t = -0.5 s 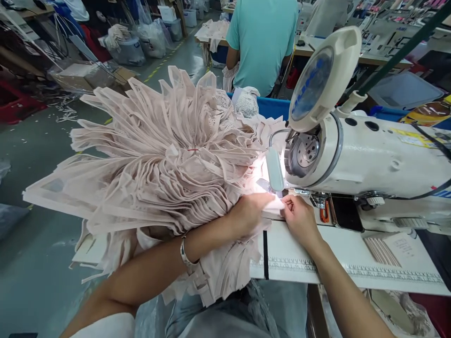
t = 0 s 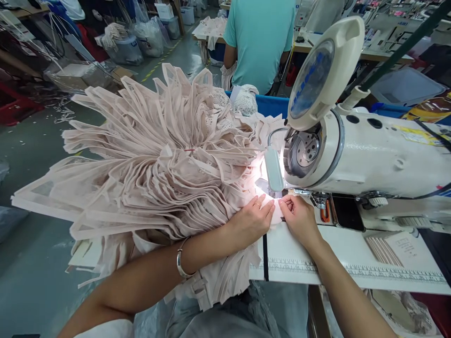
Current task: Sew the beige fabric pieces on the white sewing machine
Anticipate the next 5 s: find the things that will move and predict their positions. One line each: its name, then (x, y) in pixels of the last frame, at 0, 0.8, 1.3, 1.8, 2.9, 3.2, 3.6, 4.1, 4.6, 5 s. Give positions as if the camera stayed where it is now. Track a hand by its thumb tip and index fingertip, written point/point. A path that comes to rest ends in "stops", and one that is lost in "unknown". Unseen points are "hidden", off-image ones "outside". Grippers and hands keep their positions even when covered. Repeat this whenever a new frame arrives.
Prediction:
bundle of beige fabric pieces: (173, 167) (173, 166) (171, 166) (168, 166) (167, 167) (167, 166) (168, 162) (166, 159) (161, 159) (160, 159)
small beige fabric tab: (276, 211) (273, 209) (280, 210) (280, 209) (280, 205) (280, 204) (273, 201) (272, 201) (275, 205) (275, 205)
left hand: (262, 213)/(271, 209) (262, 207)/(264, 212) (270, 211)/(274, 207) (270, 210)/(274, 205) (268, 206)/(275, 201) (269, 206)/(275, 201) (261, 199)/(260, 204) (261, 197)/(260, 201) (267, 205)/(266, 207) (264, 203)/(263, 208)
right hand: (282, 201)/(282, 207) (279, 208)/(272, 200) (292, 206)/(273, 193) (290, 206)/(273, 191) (291, 206)/(274, 196) (290, 204)/(274, 197) (291, 207)/(274, 200) (295, 206)/(276, 198) (294, 205)/(277, 204) (292, 207)/(276, 205)

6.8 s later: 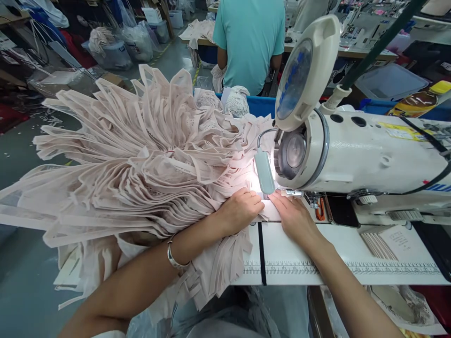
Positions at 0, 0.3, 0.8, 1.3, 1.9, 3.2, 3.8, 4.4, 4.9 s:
bundle of beige fabric pieces: (154, 171) (155, 171) (160, 165) (160, 166) (158, 167) (158, 167) (162, 166) (161, 169) (162, 171)
small beige fabric tab: hidden hidden hidden hidden hidden hidden (436, 251) (277, 206) (272, 210)
left hand: (257, 204)/(253, 212) (245, 201)/(250, 202) (247, 191)/(253, 193) (248, 198)/(253, 194) (254, 203)/(252, 212) (256, 205)/(255, 212) (257, 207)/(266, 206) (258, 212)/(265, 205) (261, 216)/(266, 206)
right hand: (286, 207)/(267, 195) (286, 206)/(270, 195) (288, 206)/(271, 198) (289, 207)/(270, 195) (283, 205)/(270, 193) (290, 203)/(283, 196) (436, 241)/(421, 245) (289, 212)/(285, 219) (276, 205)/(275, 209)

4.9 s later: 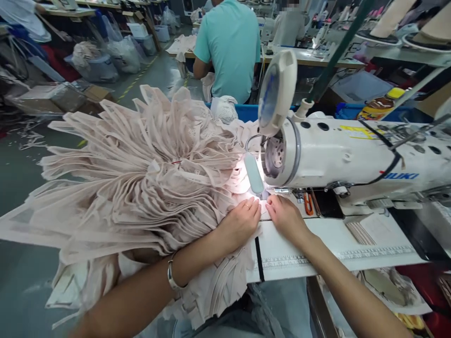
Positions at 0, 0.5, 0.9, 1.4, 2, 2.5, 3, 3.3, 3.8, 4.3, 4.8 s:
left hand: (255, 216)/(259, 207) (255, 217)/(262, 210) (256, 217)/(263, 209) (259, 214)/(261, 213) (259, 211)/(262, 209) (257, 209)/(262, 206) (257, 209)/(261, 204) (249, 202)/(249, 209) (250, 201)/(251, 205) (256, 205)/(253, 209) (251, 203)/(249, 209)
right hand: (268, 205)/(267, 208) (267, 200)/(267, 204) (267, 204)/(263, 204) (275, 205)/(259, 198) (280, 205)/(261, 196) (278, 202)/(260, 194) (278, 202)/(260, 194) (278, 204)/(262, 201) (277, 204)/(261, 200) (278, 204)/(265, 207) (276, 206)/(262, 208)

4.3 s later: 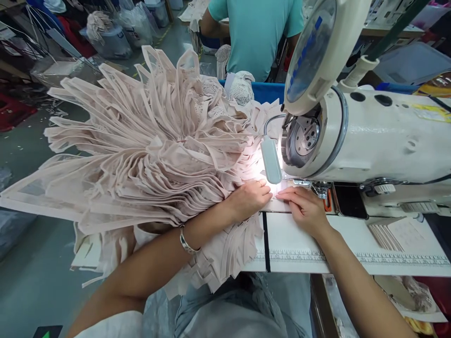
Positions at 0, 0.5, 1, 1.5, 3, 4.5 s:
right hand: (293, 196)/(278, 198) (290, 198)/(274, 198) (292, 198)/(274, 199) (292, 201)/(274, 203) (291, 196)/(275, 184) (291, 195)/(274, 183)

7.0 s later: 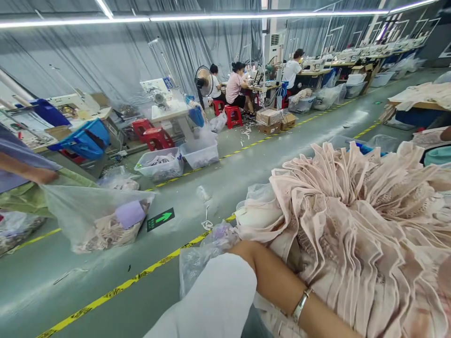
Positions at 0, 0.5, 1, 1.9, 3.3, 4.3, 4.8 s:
bundle of beige fabric pieces: hidden hidden (333, 226) (329, 209) (327, 210) (326, 209) (331, 211)

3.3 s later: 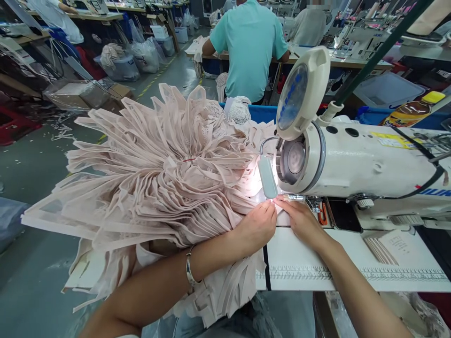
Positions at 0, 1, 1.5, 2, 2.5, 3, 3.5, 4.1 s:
bundle of beige fabric pieces: (173, 178) (172, 178) (173, 178) (180, 181) (186, 184) (170, 176) stops
small beige fabric tab: (281, 215) (279, 215) (273, 209) (270, 208) (268, 207) (272, 208) stops
left hand: (272, 216)/(275, 209) (268, 214)/(272, 209) (260, 209)/(260, 213) unknown

